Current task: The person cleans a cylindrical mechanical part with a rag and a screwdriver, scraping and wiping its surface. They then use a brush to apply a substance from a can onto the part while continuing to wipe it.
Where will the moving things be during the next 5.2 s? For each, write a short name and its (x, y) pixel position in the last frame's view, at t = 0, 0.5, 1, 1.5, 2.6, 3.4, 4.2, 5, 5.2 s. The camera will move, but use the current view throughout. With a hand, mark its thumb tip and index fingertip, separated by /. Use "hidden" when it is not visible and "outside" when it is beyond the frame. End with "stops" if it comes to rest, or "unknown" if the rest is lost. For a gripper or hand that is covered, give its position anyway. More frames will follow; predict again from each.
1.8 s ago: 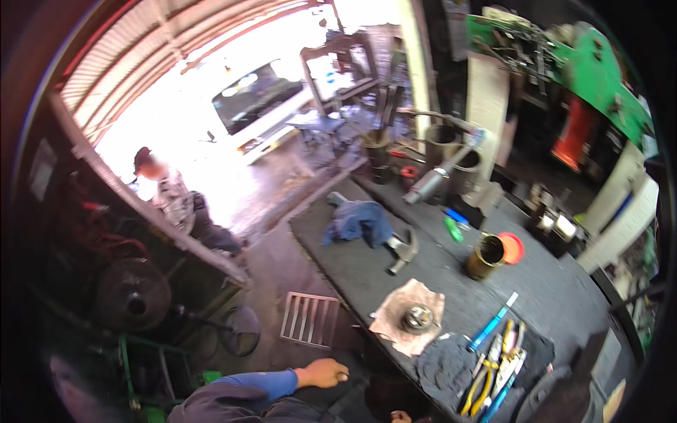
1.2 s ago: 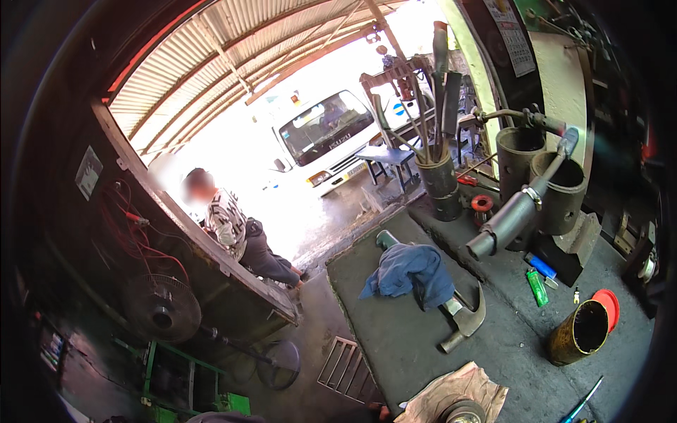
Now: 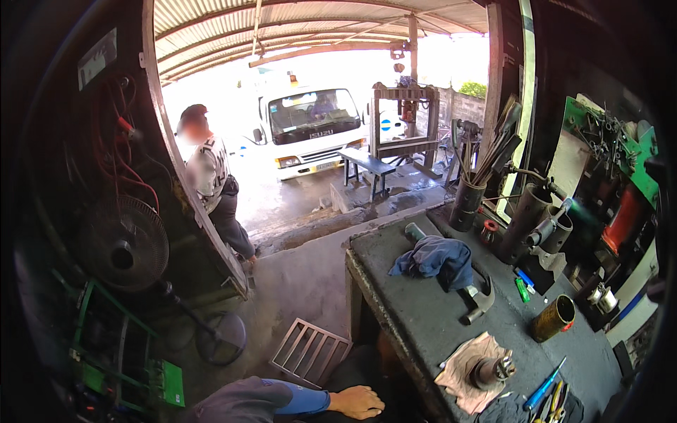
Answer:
thin dark metal blade: hidden hidden (366, 369) (456, 319) (499, 324) hidden (504, 333) stops
left hand: (378, 413)/(380, 409) (383, 417)/(382, 414) (360, 380)/(361, 384) (454, 333)/(459, 337) (489, 338)/(494, 344) (494, 345)/(498, 351) stops
right hand: (407, 417)/(406, 421) outside outside outside outside (476, 387)/(499, 379) outside outside outside

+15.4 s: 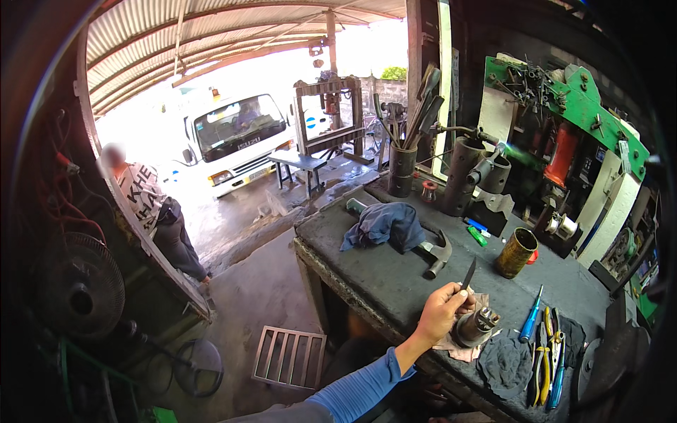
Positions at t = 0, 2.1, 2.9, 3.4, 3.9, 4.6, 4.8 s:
thin dark metal blade: (469, 275) hidden (467, 276) (457, 275) (448, 255) (439, 249) (430, 241)
right hand: (430, 418)/(432, 420) (430, 418)/(433, 418) (429, 418)/(431, 420) (422, 416)/(423, 418) (422, 409)/(422, 411) stops

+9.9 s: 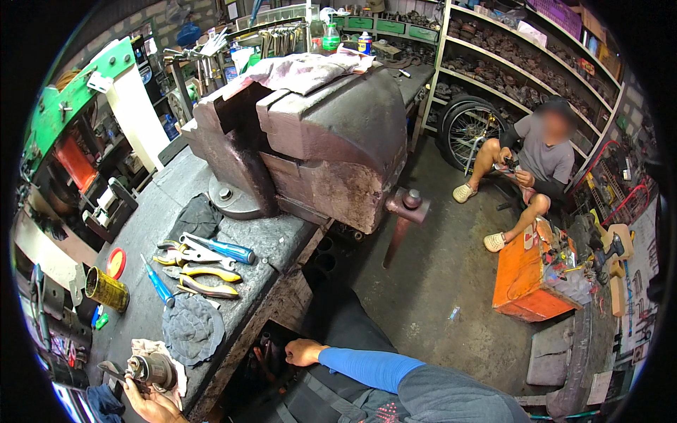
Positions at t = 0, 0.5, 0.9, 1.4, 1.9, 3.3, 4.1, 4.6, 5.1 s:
thin dark metal blade: (112, 372) (111, 372) (110, 372) (111, 372) (111, 369) (123, 357) (123, 365) (127, 368) (66, 365)
left hand: (132, 382)/(122, 371) (139, 382)/(124, 371) (137, 381)/(124, 371) (134, 381)/(123, 370) (133, 380)/(123, 369) (137, 365)/(142, 359) (138, 373)/(141, 367) (139, 372)/(140, 366) (73, 370)/(74, 368)
right hand: (287, 360)/(290, 357) (287, 360)/(291, 357) (287, 360)/(291, 357) (287, 360)/(290, 357) (289, 360)/(292, 357) (300, 350)/(302, 340) (299, 356)/(303, 350) (217, 384)/(217, 380) (63, 314)/(78, 326)

